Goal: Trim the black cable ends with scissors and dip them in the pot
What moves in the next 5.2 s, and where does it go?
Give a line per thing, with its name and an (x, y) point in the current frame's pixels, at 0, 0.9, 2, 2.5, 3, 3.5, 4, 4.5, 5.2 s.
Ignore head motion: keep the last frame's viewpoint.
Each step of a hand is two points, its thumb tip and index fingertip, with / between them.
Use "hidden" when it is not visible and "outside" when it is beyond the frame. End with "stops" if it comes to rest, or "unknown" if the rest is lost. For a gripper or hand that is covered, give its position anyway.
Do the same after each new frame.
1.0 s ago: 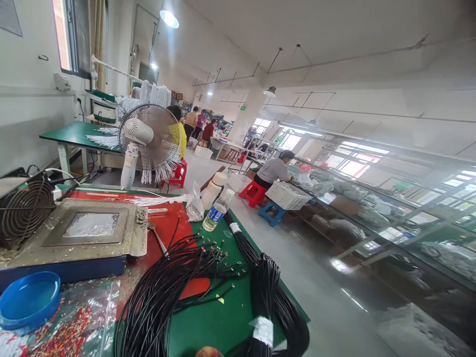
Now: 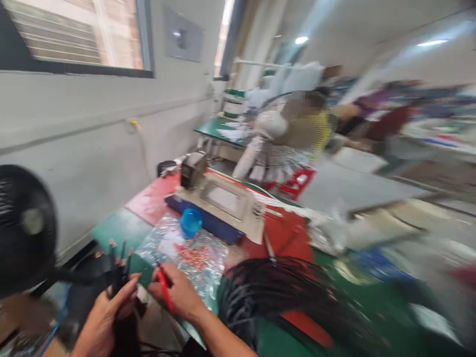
red-handled scissors: (165, 288) (158, 306) (168, 287) (167, 293) (167, 293) (164, 290) (164, 289) (164, 290) (168, 287)
small bunch of black cables: (119, 285) (110, 294) (125, 296) (130, 299) (127, 301) (127, 296) stops
left hand: (138, 278)/(137, 280) (131, 280)/(135, 280) (145, 287)/(146, 306) (148, 296)/(148, 312) (146, 296)/(145, 317) (144, 288)/(149, 299) (144, 286)/(146, 303) (141, 286)/(144, 304) (146, 290)/(149, 288)
right hand: (144, 291)/(150, 285) (143, 300)/(167, 305) (154, 274)/(155, 299) (150, 286)/(154, 299) (150, 288)/(152, 305) (153, 278)/(154, 297) (150, 279)/(157, 294) (148, 283)/(158, 295) (151, 280)/(160, 291)

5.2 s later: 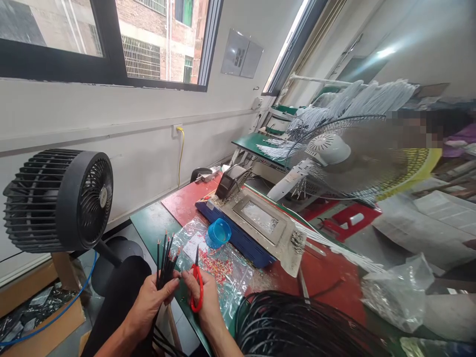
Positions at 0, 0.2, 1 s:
red-handled scissors: (196, 284) (199, 285) (172, 305)
small bunch of black cables: (162, 277) (159, 278) (157, 285)
left hand: (179, 277)/(179, 277) (176, 275)/(176, 273) (171, 274)/(171, 272)
right hand: (184, 271)/(187, 284) (184, 272)/(188, 283) (173, 303)/(167, 301)

